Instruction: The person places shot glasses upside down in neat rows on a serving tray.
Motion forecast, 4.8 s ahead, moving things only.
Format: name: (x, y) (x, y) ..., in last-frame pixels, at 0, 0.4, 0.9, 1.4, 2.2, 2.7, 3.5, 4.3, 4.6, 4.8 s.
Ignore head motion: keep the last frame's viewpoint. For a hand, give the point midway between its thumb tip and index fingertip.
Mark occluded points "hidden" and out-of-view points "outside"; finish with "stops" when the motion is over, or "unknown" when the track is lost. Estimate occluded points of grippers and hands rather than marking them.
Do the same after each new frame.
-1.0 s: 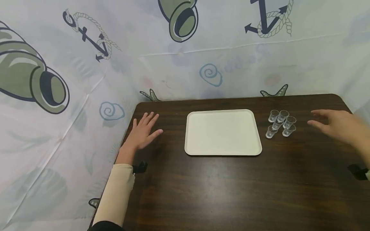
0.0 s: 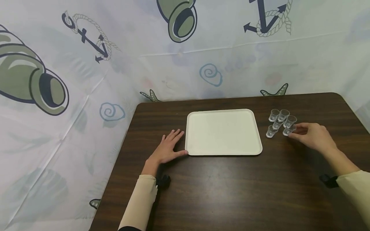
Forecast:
clear shot glass: (289, 130) (289, 130) (289, 130) (291, 130) (299, 120) (282, 111) (253, 114) hidden hidden hidden
right hand: (286, 130) (283, 129) (284, 129) (285, 129) (293, 121) (279, 109) (248, 114) (243, 118) stops

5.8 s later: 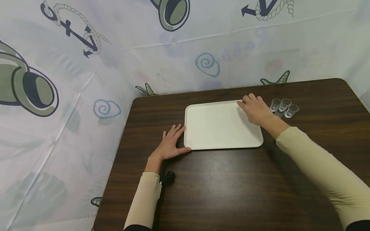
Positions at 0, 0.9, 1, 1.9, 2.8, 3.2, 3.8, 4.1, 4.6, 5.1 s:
right hand: (238, 107) (241, 108) (243, 107) (286, 102) (288, 111) (284, 114) (284, 114) (284, 114) (284, 115) (290, 115)

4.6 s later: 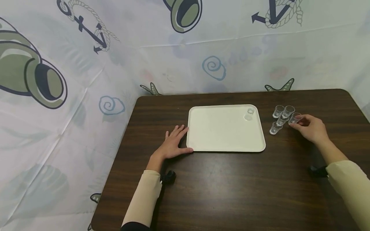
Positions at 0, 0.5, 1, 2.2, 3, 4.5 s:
clear shot glass: (295, 119) (301, 119) (306, 112) (260, 120) (255, 123) (253, 125)
right hand: (287, 121) (294, 121) (300, 114) (257, 119) (250, 122) (246, 123)

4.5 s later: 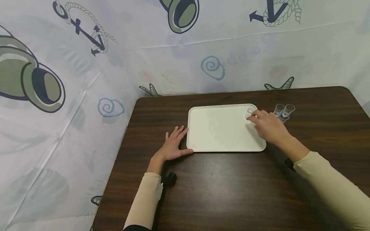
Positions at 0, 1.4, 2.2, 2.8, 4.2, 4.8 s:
clear shot glass: (276, 128) (276, 128) (275, 127) (275, 127) (298, 123) (300, 115)
right hand: (246, 122) (268, 123) (269, 125) (268, 128) (291, 123) (294, 115)

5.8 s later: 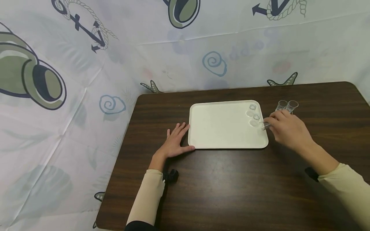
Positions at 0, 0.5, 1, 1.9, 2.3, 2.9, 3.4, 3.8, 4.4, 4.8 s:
clear shot glass: (265, 124) (260, 129) (257, 131) stops
right hand: (263, 124) (258, 127) (256, 129) (253, 131) (251, 131) (252, 128) (271, 110) (281, 111) (280, 113) (276, 115)

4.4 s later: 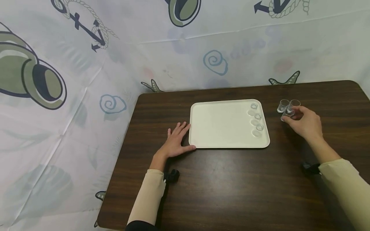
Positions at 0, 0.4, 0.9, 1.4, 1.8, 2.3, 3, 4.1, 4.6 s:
clear shot glass: (287, 115) (287, 114) (287, 115) (286, 115) (286, 115) (287, 115) (291, 110) (256, 105) (245, 108)
right hand: (282, 112) (278, 114) (278, 114) (278, 115) (278, 116) (278, 116) (283, 110) (249, 105) (240, 108)

